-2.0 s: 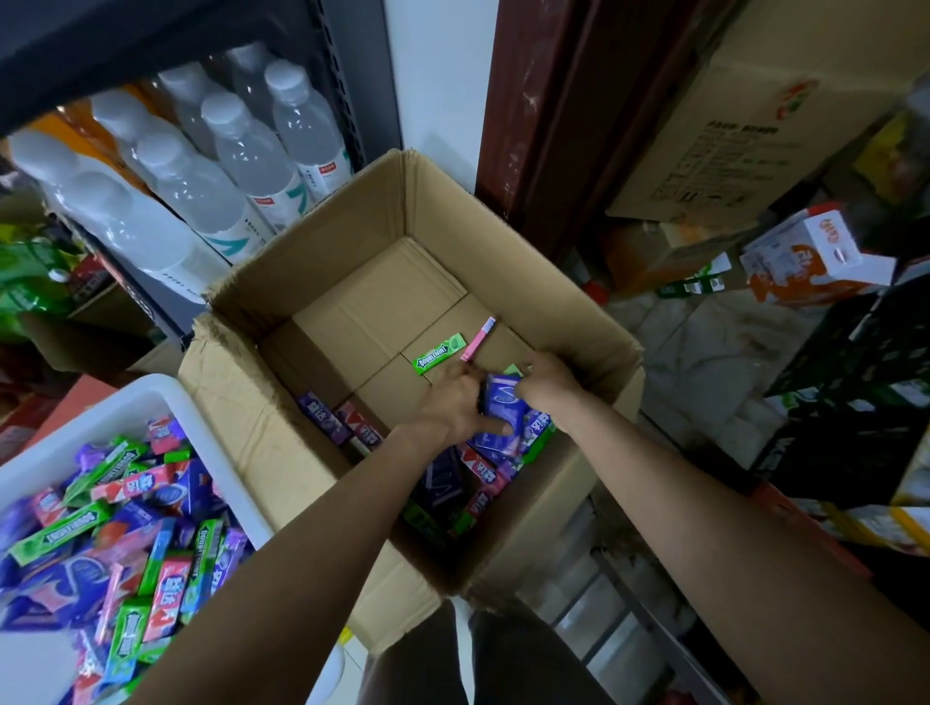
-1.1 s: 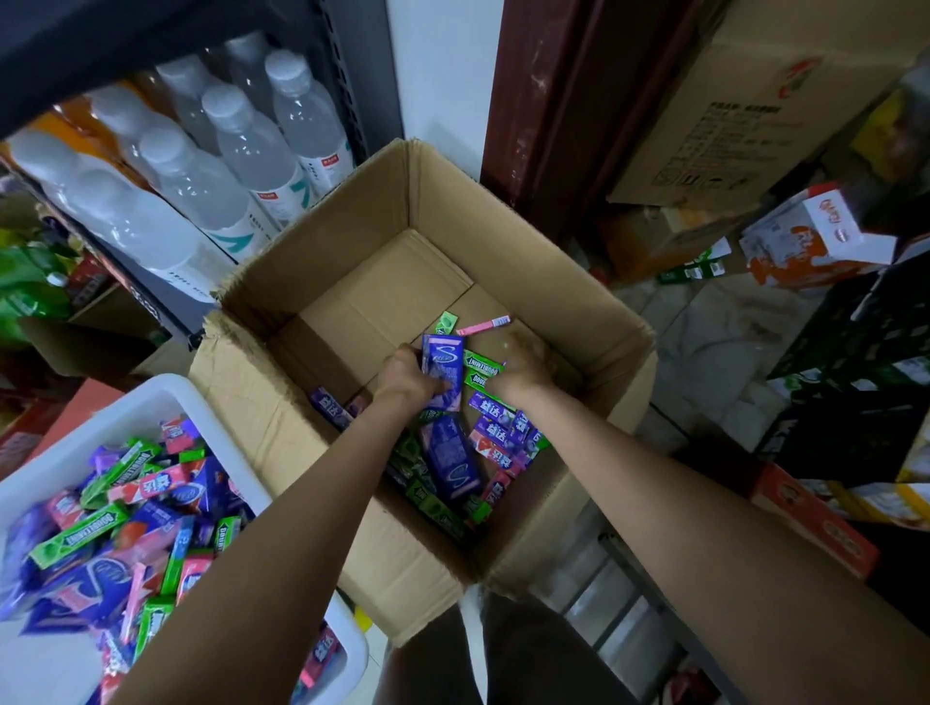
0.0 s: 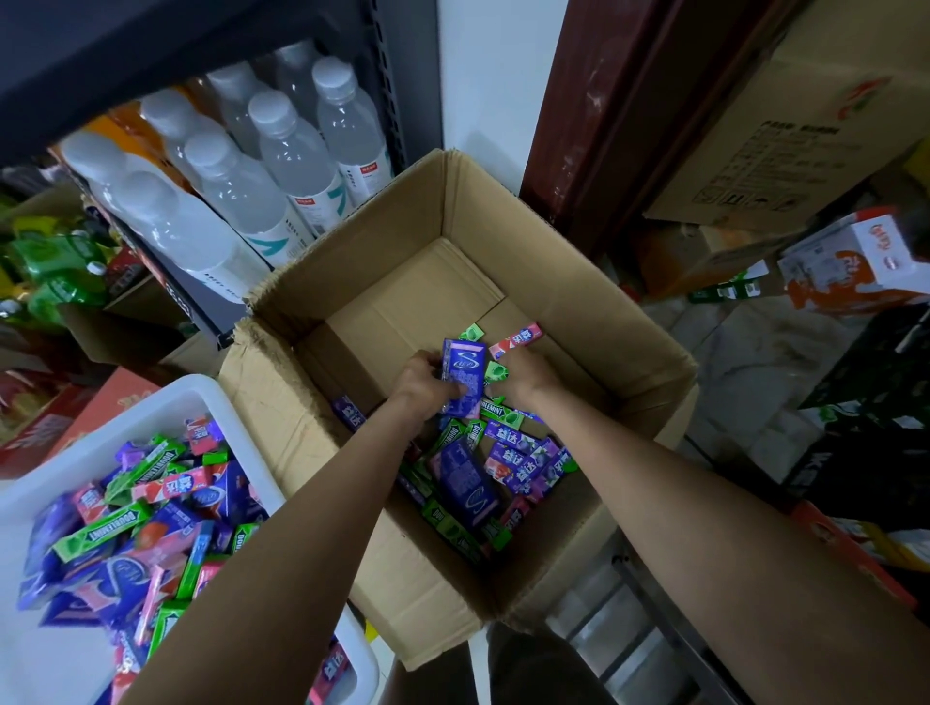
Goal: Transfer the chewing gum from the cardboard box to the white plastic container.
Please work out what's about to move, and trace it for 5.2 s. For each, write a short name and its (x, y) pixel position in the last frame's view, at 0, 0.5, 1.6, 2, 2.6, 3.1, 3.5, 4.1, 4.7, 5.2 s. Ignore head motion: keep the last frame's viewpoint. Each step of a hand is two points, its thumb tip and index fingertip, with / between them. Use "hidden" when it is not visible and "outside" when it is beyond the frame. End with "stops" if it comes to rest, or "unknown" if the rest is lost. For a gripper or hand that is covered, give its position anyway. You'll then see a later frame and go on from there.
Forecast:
blue flat gum pack: (464, 374) (455, 347) outside outside hidden hidden hidden hidden hidden hidden
bunch of green gum sticks: (494, 372) (492, 362) (232, 663) (216, 657) hidden hidden hidden hidden hidden hidden
pink gum stick: (514, 340) (514, 340) (514, 340) (514, 340) (514, 340) (514, 340) (508, 352) (506, 342) (502, 318) (491, 319)
bunch of green Doublemint sticks: hidden hidden (468, 335) (468, 335) (468, 335) (468, 335) (474, 338) (465, 353) (448, 335) (443, 334)
left hand: (465, 389)/(445, 361) (462, 359)/(445, 345) outside/(116, 697) outside/(102, 687) (228, 604)/(244, 577) (455, 363)/(455, 339) (442, 360)/(453, 327) (441, 359)/(452, 326) (451, 332)/(450, 330) (443, 324)/(444, 323)
right hand: (484, 389)/(496, 370) (479, 347)/(479, 349) (208, 668)/(185, 682) (207, 687)/(230, 635) (315, 586)/(314, 552) (483, 396)/(508, 333) (500, 415)/(510, 332) (495, 376)/(492, 335) (494, 330)/(511, 311) (481, 323)/(507, 310)

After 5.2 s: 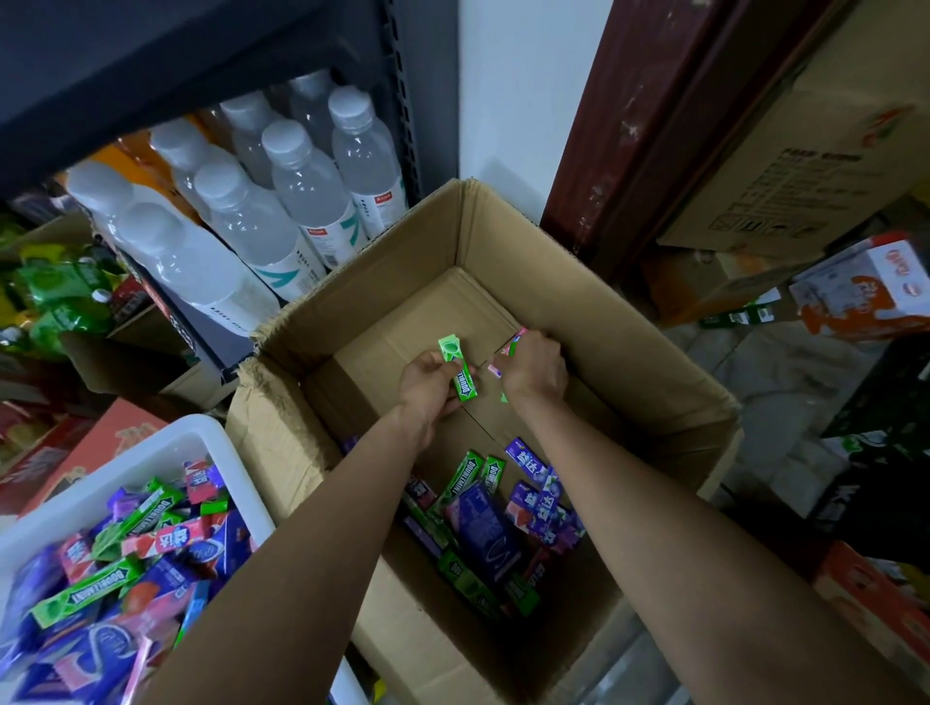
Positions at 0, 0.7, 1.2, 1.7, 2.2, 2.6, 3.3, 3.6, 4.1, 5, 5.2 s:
pink gum stick: (507, 350) (475, 324) (470, 318) (470, 318) (470, 318) (470, 318) (470, 318) (470, 318) (470, 318) (496, 338) (520, 363)
bunch of green Doublemint sticks: (458, 368) (466, 381) (453, 385) (457, 388) (401, 382) (159, 581) (103, 703) hidden hidden hidden hidden
bunch of purple gum sticks: (529, 462) (529, 462) (518, 436) (512, 401) (415, 393) (109, 677) outside outside hidden hidden hidden
left hand: (459, 358)/(460, 357) (483, 343)/(493, 367) (471, 372)/(469, 370) (471, 369)/(471, 375) (409, 374)/(403, 369) (144, 598)/(136, 601) outside outside (430, 384)/(427, 370) (473, 362)/(495, 349) (475, 383)/(485, 376)
right hand: (499, 356)/(525, 342) (508, 362)/(491, 349) (504, 459)/(526, 391) (496, 425)/(536, 386) (420, 404)/(416, 380) (158, 644)/(165, 618) outside/(214, 666) outside/(208, 663) (482, 411)/(502, 363) (495, 358)/(510, 341) (509, 388)/(506, 377)

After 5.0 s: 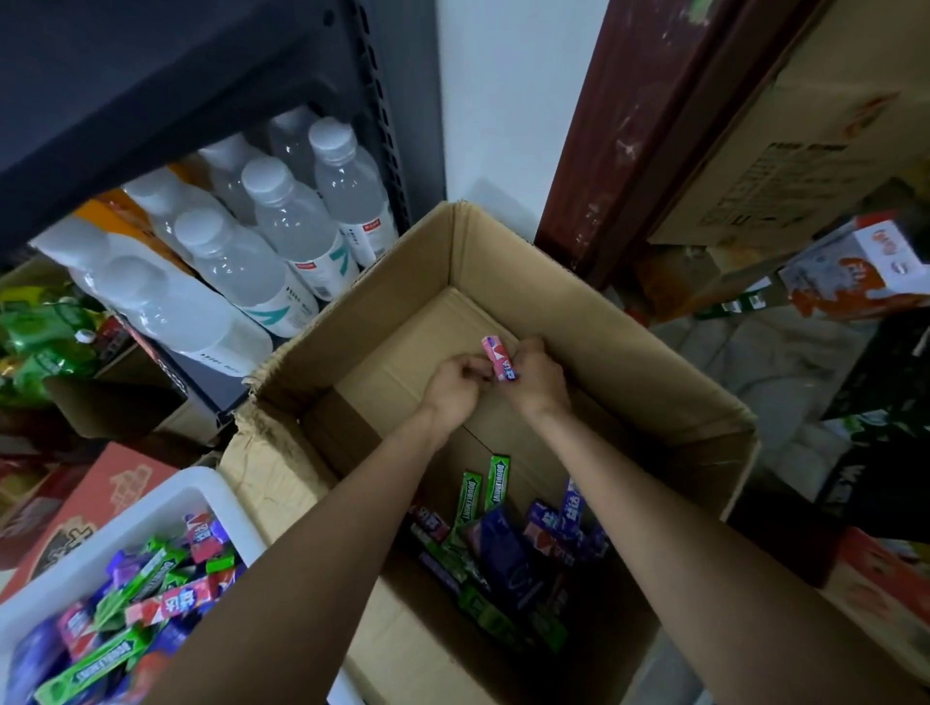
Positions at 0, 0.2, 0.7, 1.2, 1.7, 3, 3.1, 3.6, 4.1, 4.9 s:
pink gum stick: (497, 358) (525, 384) (556, 426) (552, 429) (590, 446) outside outside outside hidden hidden
pair of green Doublemint sticks: (482, 490) (482, 490) (502, 464) (519, 435) (554, 455) outside outside outside outside hidden
blue flat gum pack: (507, 555) (507, 555) (507, 555) (507, 555) (507, 555) outside outside outside outside hidden
left hand: (476, 385)/(497, 371) (481, 409)/(490, 400) (502, 471)/(489, 449) (539, 414)/(525, 416) (526, 466)/(510, 470) outside outside outside outside (476, 597)/(486, 564)
right hand: (498, 379)/(512, 360) (516, 412)/(511, 399) (535, 456)/(532, 442) (515, 443)/(515, 435) (549, 462)/(558, 460) outside outside outside outside (568, 577)/(558, 543)

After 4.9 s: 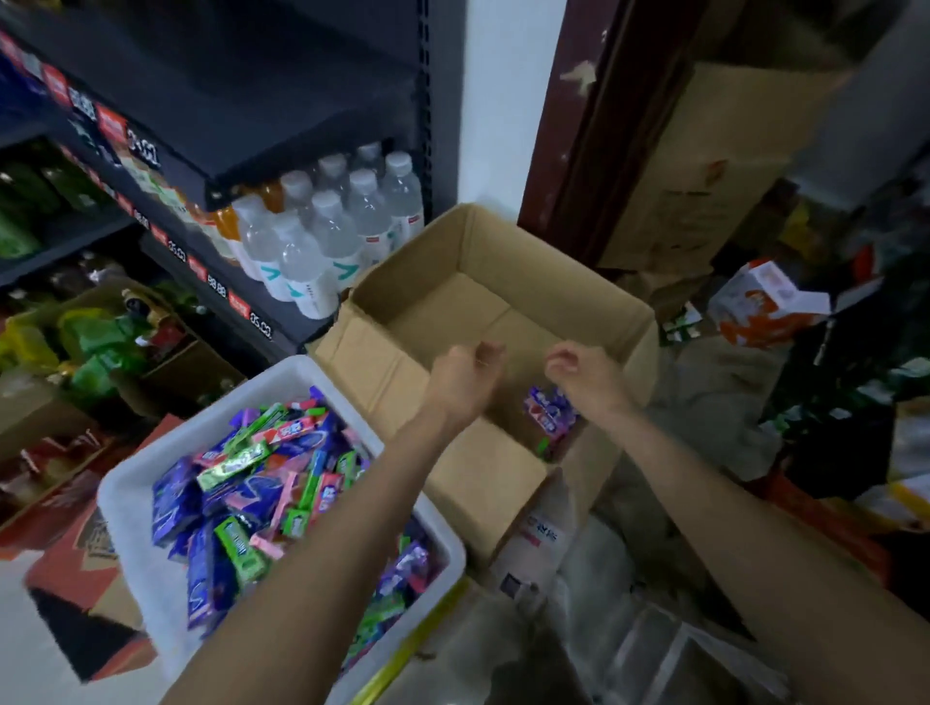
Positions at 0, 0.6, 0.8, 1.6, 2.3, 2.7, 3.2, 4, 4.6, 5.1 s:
bunch of purple and pink gum sticks: (549, 411) (549, 411) (545, 407) (538, 404) (508, 337) (444, 322) (372, 364) (375, 362) (366, 365) (221, 458)
pair of purple and pink gum sticks: hidden (431, 390) (431, 390) (431, 390) (431, 390) (431, 390) (432, 390) (422, 382) (437, 342) (307, 415)
left hand: (498, 354)/(501, 352) (529, 396)/(526, 396) (537, 404)/(529, 398) (533, 399)/(528, 390) (492, 316)/(513, 322) (443, 298)/(449, 306) (399, 347)/(382, 372) (404, 344)/(387, 361) (390, 343)/(385, 363) (246, 460)/(222, 468)
right hand: (547, 372)/(540, 360) (554, 372)/(539, 364) (548, 385)/(549, 383) (542, 394)/(540, 376) (491, 317)/(504, 327) (475, 301)/(465, 310) (427, 387)/(426, 392) (420, 377)/(418, 382) (428, 350)/(421, 347) (301, 443)/(291, 405)

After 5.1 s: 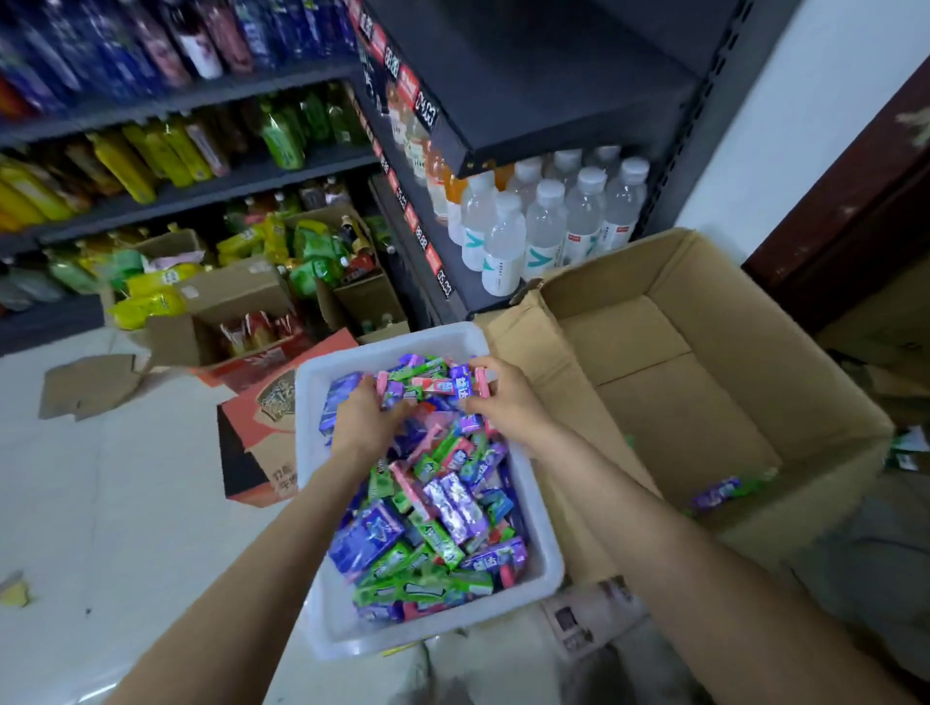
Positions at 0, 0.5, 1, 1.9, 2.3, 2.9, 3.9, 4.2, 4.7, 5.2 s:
bunch of purple and pink gum sticks: (389, 388) (368, 397) (369, 385) hidden hidden hidden hidden hidden hidden hidden
pair of purple and pink gum sticks: (469, 382) (417, 397) (403, 380) hidden hidden hidden hidden hidden hidden hidden
bunch of green, blue and purple gum sticks: hidden hidden hidden (626, 453) (618, 454) (608, 450) (722, 390) (714, 386) (686, 385) (585, 395)
bunch of green gum sticks: hidden hidden hidden hidden hidden hidden (661, 500) (661, 500) (661, 500) (642, 493)
left hand: (407, 398)/(386, 396) (371, 410)/(369, 374) (374, 398)/(373, 368) (610, 401)/(556, 351) (599, 402)/(560, 350) (598, 404)/(555, 349) (707, 340)/(723, 369) (675, 356)/(687, 365) (705, 361)/(685, 378) (589, 390)/(569, 394)
right hand: (455, 405)/(458, 367) (421, 411)/(433, 379) (417, 390)/(423, 363) (659, 411)/(648, 403) (601, 436)/(591, 415) (596, 442)/(589, 428) (685, 386)/(709, 387) (711, 352)/(703, 349) (681, 340)/(696, 345) (627, 472)/(612, 449)

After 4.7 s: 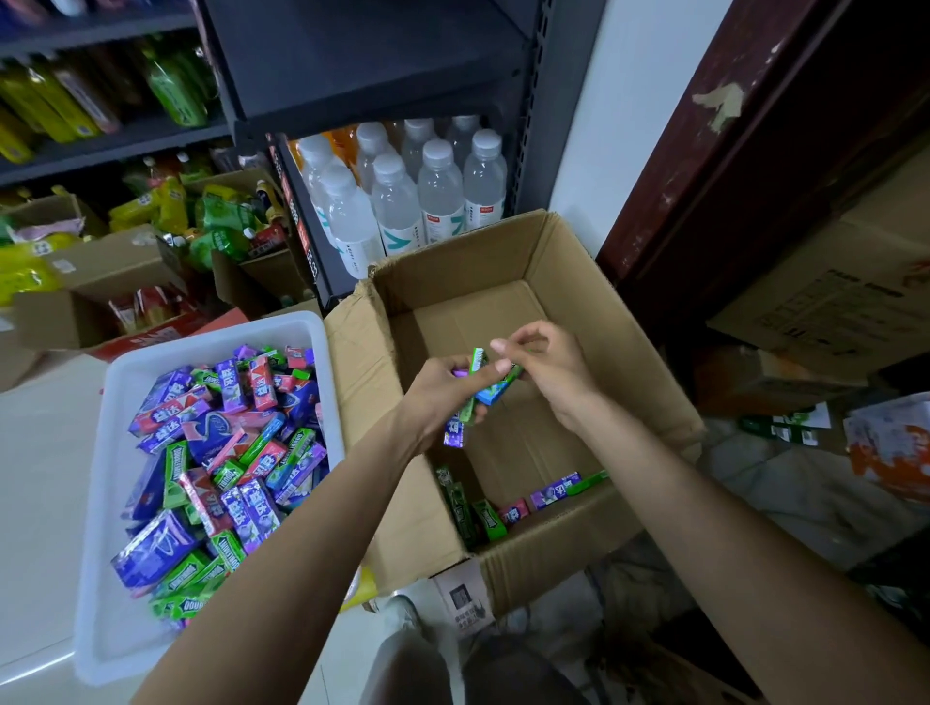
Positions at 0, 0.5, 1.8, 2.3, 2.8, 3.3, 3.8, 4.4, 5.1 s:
bunch of green, blue and purple gum sticks: (475, 392) (377, 401) (194, 367) (179, 365) (179, 357) (150, 369) hidden hidden hidden
bunch of green gum sticks: (458, 506) (456, 498) (268, 391) (261, 373) (266, 368) (275, 376) (284, 385) stops
left hand: (506, 364)/(497, 380) (395, 394)/(376, 397) (219, 371)/(206, 371) (199, 366)/(210, 346) (211, 376)/(230, 351) (265, 369)/(282, 355) (529, 416)/(541, 412) (590, 473)/(597, 465) (561, 470)/(571, 467)
right hand: (493, 340)/(506, 346) (458, 473)/(454, 447) (282, 359)/(294, 350) (269, 385)/(298, 352) (273, 374)/(290, 348) (347, 402)/(346, 378) (631, 445)/(655, 407) (655, 456)/(708, 425) (648, 459)/(700, 425)

